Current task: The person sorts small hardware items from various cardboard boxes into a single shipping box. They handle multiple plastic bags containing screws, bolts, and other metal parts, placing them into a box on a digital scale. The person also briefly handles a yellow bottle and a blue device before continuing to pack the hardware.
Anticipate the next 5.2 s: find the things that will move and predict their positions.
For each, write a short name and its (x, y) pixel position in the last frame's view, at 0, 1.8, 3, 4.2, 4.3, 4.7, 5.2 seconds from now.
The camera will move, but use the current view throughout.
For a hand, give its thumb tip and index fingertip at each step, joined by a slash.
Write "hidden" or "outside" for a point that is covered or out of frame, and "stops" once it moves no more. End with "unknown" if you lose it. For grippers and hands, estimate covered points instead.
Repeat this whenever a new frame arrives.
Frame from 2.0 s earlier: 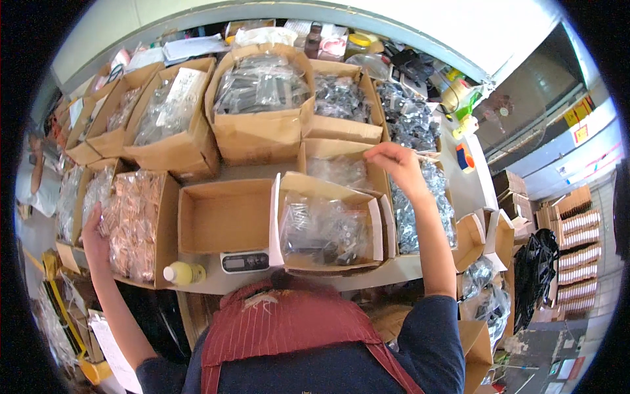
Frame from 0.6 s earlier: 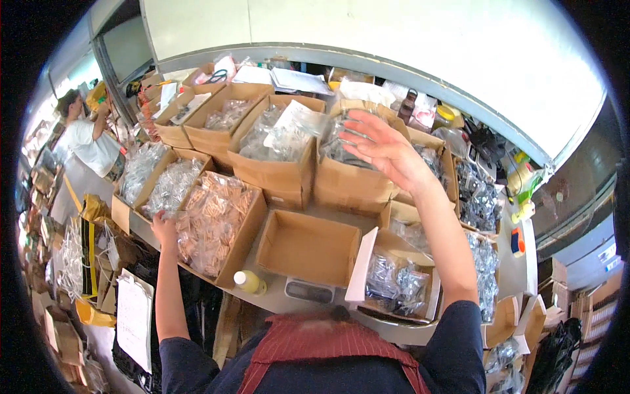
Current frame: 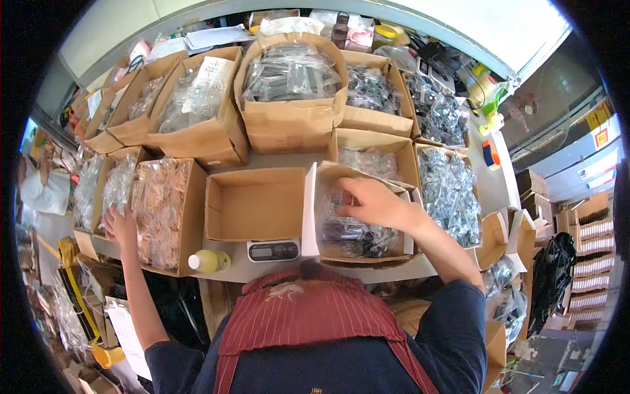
left hand: (127, 207)/(117, 201) (120, 216)/(130, 203) (126, 212)/(135, 201) (175, 183)/(192, 181) (181, 183)/(197, 180) (232, 193)/(245, 187) (348, 233)/(364, 205)
right hand: (344, 209)/(346, 196) (452, 178)/(457, 170) (459, 182)/(458, 173) (453, 176)/(457, 169) (454, 178)/(458, 173) (450, 181)/(455, 174) (447, 179)/(452, 171)

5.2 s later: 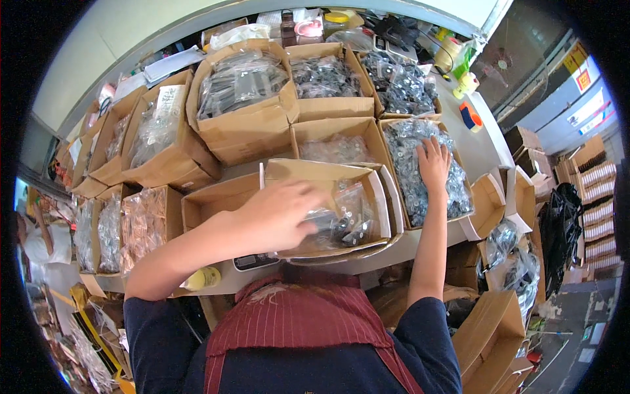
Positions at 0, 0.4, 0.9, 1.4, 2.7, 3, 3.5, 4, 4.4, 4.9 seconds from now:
bag of dark metal plates: (321, 227) (327, 217) (259, 55) hidden hidden hidden hidden hidden hidden hidden
small bag of shiny metal fittings: hidden hidden hidden (356, 197) (337, 174) hidden hidden hidden hidden hidden
small bag of bolts: hidden hidden hidden hidden hidden (345, 202) (350, 215) (348, 206) (261, 84) hidden
left hand: (311, 227)/(322, 195) (303, 221)/(309, 203) (243, 62)/(245, 51) (299, 138)/(310, 133) (340, 162)/(333, 163) (335, 102)/(337, 111) (327, 211)/(336, 195) (335, 198)/(349, 200) (248, 90)/(257, 84) (133, 138)/(136, 124)

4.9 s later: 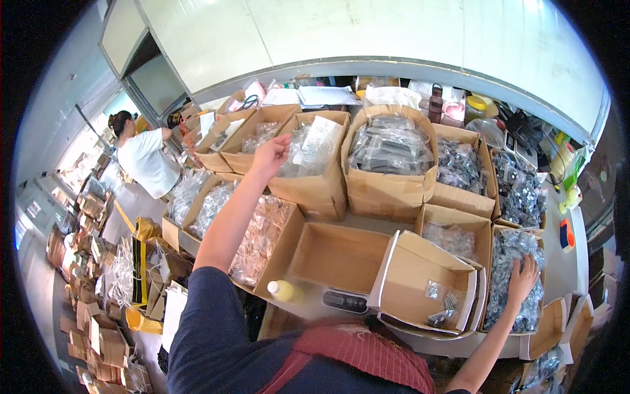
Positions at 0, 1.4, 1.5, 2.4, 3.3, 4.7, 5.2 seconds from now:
small bag of black washers: (438, 318) (438, 318) (438, 318) (447, 269) hidden hidden hidden
small bag of silver screws: (451, 301) (451, 301) (451, 301) (451, 301) (451, 301) (451, 301) (484, 283)
left hand: (284, 148)/(289, 137) (366, 158)/(375, 153) (419, 229)/(430, 224) (441, 261)/(443, 257) (270, 152)/(281, 152) (462, 272)/(468, 259) (470, 299)/(471, 290)

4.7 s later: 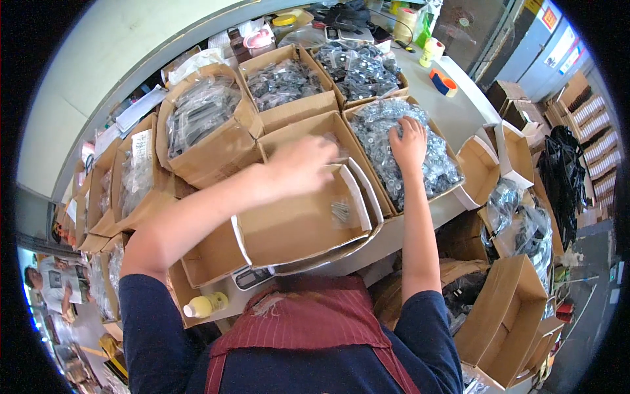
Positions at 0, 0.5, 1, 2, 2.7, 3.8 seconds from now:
white cardboard tray box: (300, 222) (300, 222) (300, 222) (300, 222) (297, 195) (322, 147)
small bag of silver screws: (342, 212) (344, 175) (121, 249) hidden hidden hidden
left hand: (327, 177)/(325, 161) (341, 200)/(338, 191) (120, 251)/(123, 239) (158, 282)/(160, 260) (265, 295)/(269, 283) (258, 292)/(255, 277)
right hand: (396, 129)/(401, 121) (396, 130)/(404, 121) (407, 125)/(412, 117) (392, 152)/(389, 131) (370, 210)/(366, 207) (372, 216)/(354, 204)

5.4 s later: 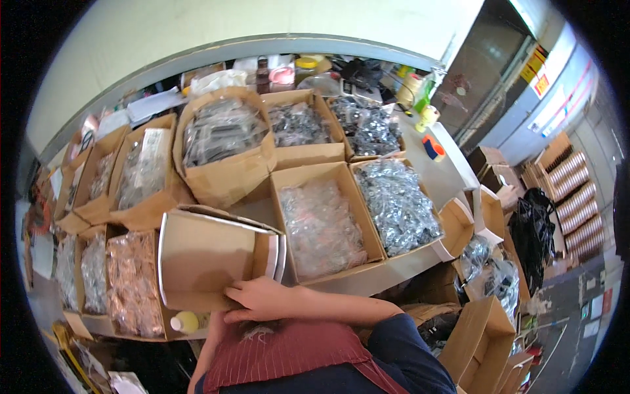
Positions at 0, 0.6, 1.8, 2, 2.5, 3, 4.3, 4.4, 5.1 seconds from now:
white cardboard tray box: (217, 261) (253, 285) (490, 202) (516, 174) (448, 166) stops
white cardboard tray box: (281, 258) (265, 219) (456, 198) (490, 164) (429, 180) (434, 177) stops
empty brown cardboard tray: (224, 216) (250, 205) (397, 164) (466, 137) (420, 176) hidden hidden hidden hidden
cardboard box of pinkish bagged parts: (323, 225) (323, 225) (323, 225) (323, 225) (323, 225) (323, 225) (308, 238) stops
left hand: (221, 296)/(234, 287) (214, 302)/(222, 293) (270, 279)/(277, 254) (246, 281)/(252, 263) (261, 286)/(254, 266) (287, 277)/(276, 271) (287, 292)/(272, 282) (289, 292)/(275, 283) (292, 292)/(281, 282)
right hand: (232, 309)/(231, 291) (325, 238)/(336, 215) (426, 214)/(425, 206) (470, 195)/(470, 190) (443, 180)/(438, 191) (434, 198)/(443, 189) (372, 250)/(373, 238) (370, 253)/(371, 239) (363, 256)/(367, 241)

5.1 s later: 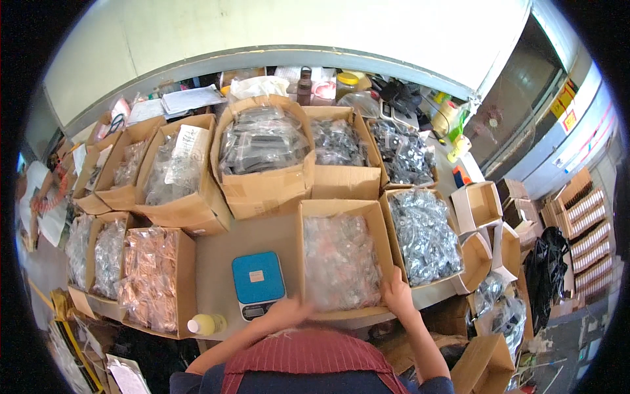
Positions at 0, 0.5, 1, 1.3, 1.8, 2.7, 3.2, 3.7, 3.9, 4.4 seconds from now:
cardboard box of pinkish bagged parts: (344, 259) (340, 261) (327, 264) (329, 266) (324, 263) stops
white paper slip: hidden hidden (373, 243) (373, 244) (374, 230) (338, 249) (334, 255) (327, 257) stops
clear bag of pale small parts: hidden hidden hidden hidden hidden (307, 261) (319, 265) (331, 253) stops
left hand: (314, 308)/(303, 296) (294, 309)/(297, 303) (269, 310)/(274, 298) (272, 310)/(276, 295) (286, 314)/(281, 293) (325, 296)/(332, 279) (330, 279)/(329, 262) (318, 274)/(326, 251) (330, 289)/(333, 261) (334, 318)/(353, 293)
right hand: (387, 282)/(393, 268) (383, 280)/(388, 267) (368, 285)/(367, 269) (371, 283)/(375, 267) (372, 262)/(375, 259) (368, 266)/(364, 244) (354, 275)/(358, 254) (341, 292)/(345, 278) (355, 284)/(358, 269) (405, 284)/(412, 281)

